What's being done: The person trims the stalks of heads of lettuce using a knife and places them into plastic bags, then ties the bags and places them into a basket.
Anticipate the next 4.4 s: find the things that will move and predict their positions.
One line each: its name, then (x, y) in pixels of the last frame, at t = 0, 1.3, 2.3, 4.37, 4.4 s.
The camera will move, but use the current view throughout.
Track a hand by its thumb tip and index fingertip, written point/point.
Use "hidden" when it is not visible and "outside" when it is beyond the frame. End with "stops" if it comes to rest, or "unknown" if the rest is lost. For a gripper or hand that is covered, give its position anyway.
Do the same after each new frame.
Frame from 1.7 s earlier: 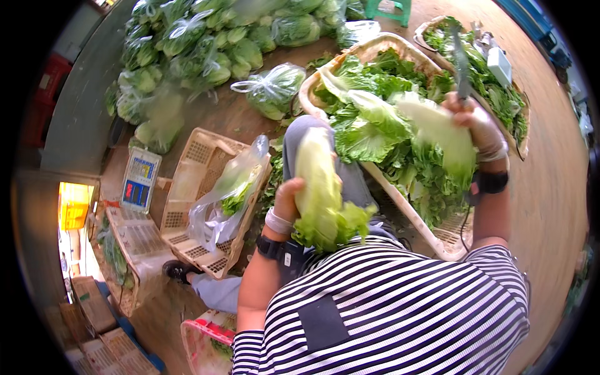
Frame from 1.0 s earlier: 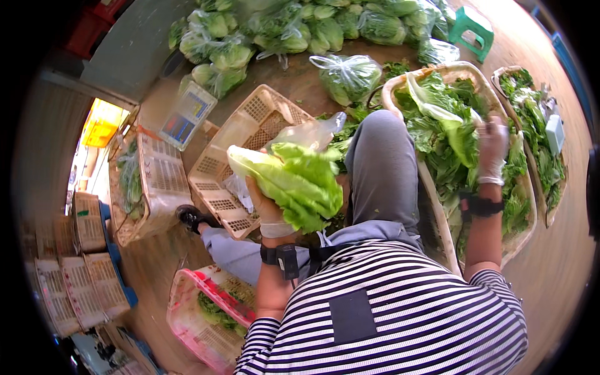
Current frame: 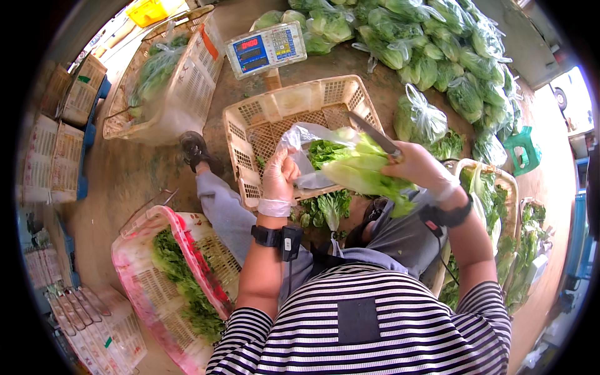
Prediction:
knife with wooden handle: (377, 137) hidden (418, 133) (370, 159) (369, 157)
slim pale lettuce head: (367, 171) (334, 160) (325, 162) stops
clear plastic bag: (314, 155) (328, 161) (332, 157) (318, 160) (318, 160)
left hand: (282, 148)/(292, 149) (270, 160)/(294, 139) (199, 299)/(197, 296) (186, 282)/(167, 284) (182, 286)/(165, 289)
right hand: (383, 171)/(389, 157) (357, 169)/(369, 157) (413, 148)/(408, 144) (369, 176)/(362, 167) (370, 179)/(362, 169)

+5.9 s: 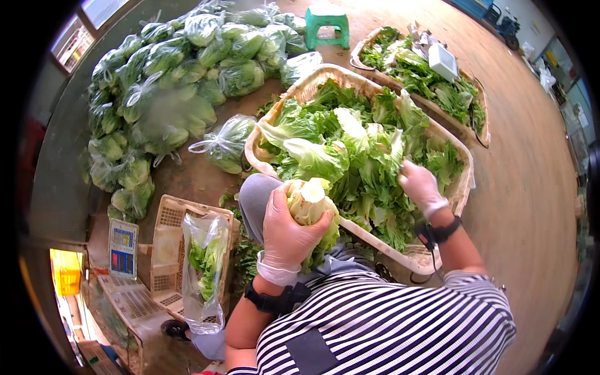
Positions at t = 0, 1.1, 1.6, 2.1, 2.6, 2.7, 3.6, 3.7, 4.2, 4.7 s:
knife with wooden handle: (402, 161) (362, 140) (366, 139) (291, 182) (207, 209) (202, 239) (201, 218) (208, 200) (316, 190) hidden
green lettuce head: (311, 214) (304, 216) (304, 236) (249, 209) (204, 245) (207, 267) (194, 272) stops
clear plastic bag: (205, 267) (205, 267) (205, 267) (205, 267) (205, 267) (211, 267) (207, 255) (202, 258) (196, 257) (196, 257)
left hand: (330, 209)/(297, 183) (274, 245)/(284, 215) (265, 277)/(280, 242) (261, 261)/(214, 232) (208, 321)/(196, 334) (214, 321)/(213, 316) (195, 319)/(197, 305) (198, 320)/(200, 304) (213, 332)/(222, 330) (219, 342)/(224, 337)
right hand: (401, 172)/(402, 173) (344, 174)/(329, 151) (339, 188)/(339, 180) (292, 222)/(286, 205) (228, 240)/(202, 217) (219, 255)/(198, 240) (213, 230)/(216, 221) (222, 216)/(219, 211) (318, 186)/(320, 198) (287, 182)/(299, 191)

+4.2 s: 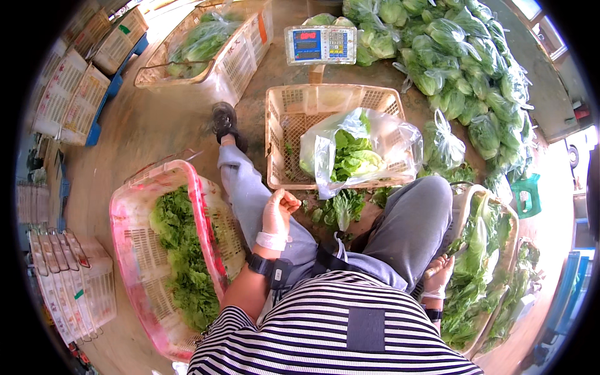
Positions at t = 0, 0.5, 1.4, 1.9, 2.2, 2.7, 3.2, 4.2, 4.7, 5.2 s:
large leafy lettuce head: hidden hidden hidden hidden hidden hidden (190, 304) (190, 300) (179, 302) (210, 234)
left hand: (279, 190)/(286, 201) (285, 210)/(295, 215) (240, 283)/(236, 268) (218, 232)/(209, 224) (195, 265)/(183, 266) (183, 303)/(181, 303) (180, 293)/(182, 306) (181, 296)/(182, 302) (180, 301)/(167, 305) (165, 242)/(179, 213)
right hand: (454, 255)/(446, 259) (462, 234)/(456, 245) (457, 179)/(454, 188) (458, 180)/(455, 185) (453, 171)/(451, 176) (454, 170)/(452, 170) (456, 175)/(455, 173) (462, 180)/(462, 174) (474, 177)/(474, 167) (438, 184)/(443, 170)

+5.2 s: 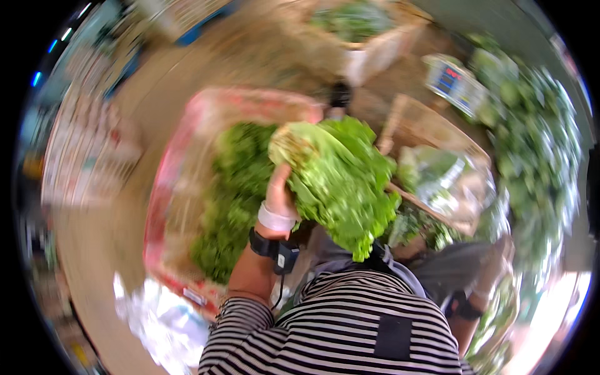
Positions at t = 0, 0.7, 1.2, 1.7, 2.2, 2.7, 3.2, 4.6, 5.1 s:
knife with wooden handle: hidden (508, 352) (466, 331) (464, 355) (486, 365) (486, 328) outside hidden hidden
large leafy lettuce head: (336, 180) (488, 322) (468, 334) (475, 336) (476, 320) (502, 303) (491, 351) (422, 176) (435, 178)
clear plastic bag: (445, 183) (445, 183) (445, 183) (445, 183) (445, 183) (445, 183) (445, 183) (440, 175) (432, 177)
outer lettuce leaves: hidden hidden hidden hidden hidden (475, 330) (507, 318) hidden hidden
left hand: (285, 161)/(306, 145) (494, 315)/(494, 308) (468, 335)/(473, 325) (484, 332)/(481, 319) (499, 296)/(489, 301) (510, 303)/(510, 294) (487, 332)/(476, 336) (420, 163)/(419, 155) (416, 161)/(407, 150)
right hand: (497, 241)/(504, 232) (504, 353)/(510, 353) (460, 347)/(470, 344) (456, 354)/(453, 354) (476, 364)/(479, 365) (477, 332)/(487, 323) outside/(499, 359) (435, 185)/(442, 184) (464, 182)/(472, 181)

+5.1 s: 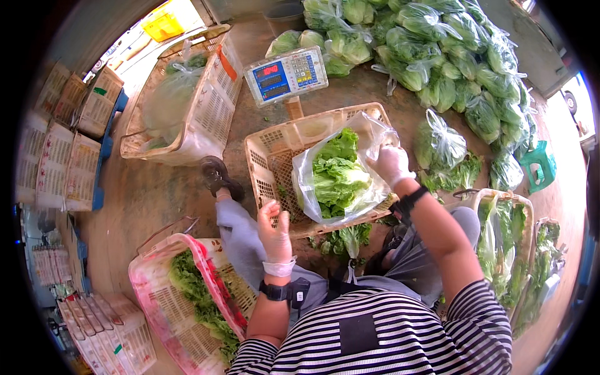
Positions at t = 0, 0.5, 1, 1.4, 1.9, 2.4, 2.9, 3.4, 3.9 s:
large leafy lettuce head: (339, 180) (343, 181) (345, 201) (341, 195) (339, 189) (344, 188) (339, 188) (344, 188) (344, 188)
clear plastic bag: (343, 171) (342, 177) (343, 191) (338, 184) (336, 182) (342, 182) (338, 184) (344, 185) (344, 185)
left hand: (287, 212)/(275, 203) (307, 169)/(314, 146) (315, 187)/(310, 191) (321, 189)/(321, 201) (303, 197)/(308, 193) (349, 211)/(333, 213) (351, 228)/(340, 227) (323, 202)/(319, 190) (268, 192)/(245, 188)
right hand: (372, 158)/(380, 146) (403, 166)/(376, 176) (334, 187)/(335, 182) (374, 149)/(371, 152) (378, 139)/(372, 136) (360, 152)/(357, 145) (364, 139)/(363, 133) (468, 131)/(465, 131) (467, 157)/(475, 153)

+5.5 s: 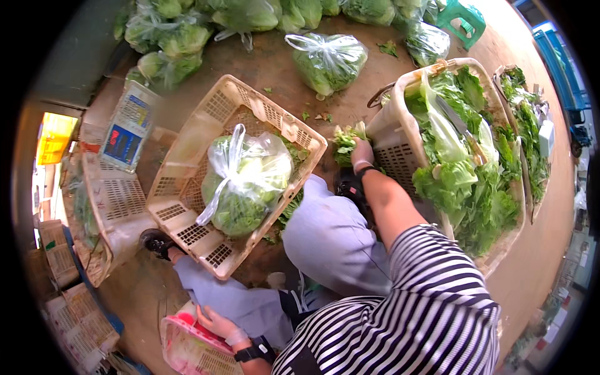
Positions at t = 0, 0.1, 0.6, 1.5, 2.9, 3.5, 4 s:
clear plastic bag: (246, 181) (246, 181) (246, 181) (243, 182) (326, 78) stops
handful of lettuce scraps: (348, 143) (348, 158) (453, 201) (489, 189) hidden hidden hidden
folded whitish plastic bag: hidden hidden hidden hidden hidden (306, 316) (292, 343)
left hand: (205, 309)/(199, 306) (199, 302)/(194, 300) (192, 294)/(188, 290) (222, 296)/(196, 289) (278, 321)/(272, 319) (326, 323)/(324, 324) (307, 351)/(308, 352)
right hand: (351, 142)/(349, 142) (362, 159)/(358, 148) (464, 222)/(464, 216) (244, 194)/(223, 181) (307, 246)/(319, 244) (306, 242)/(307, 238) (308, 241)/(309, 237)

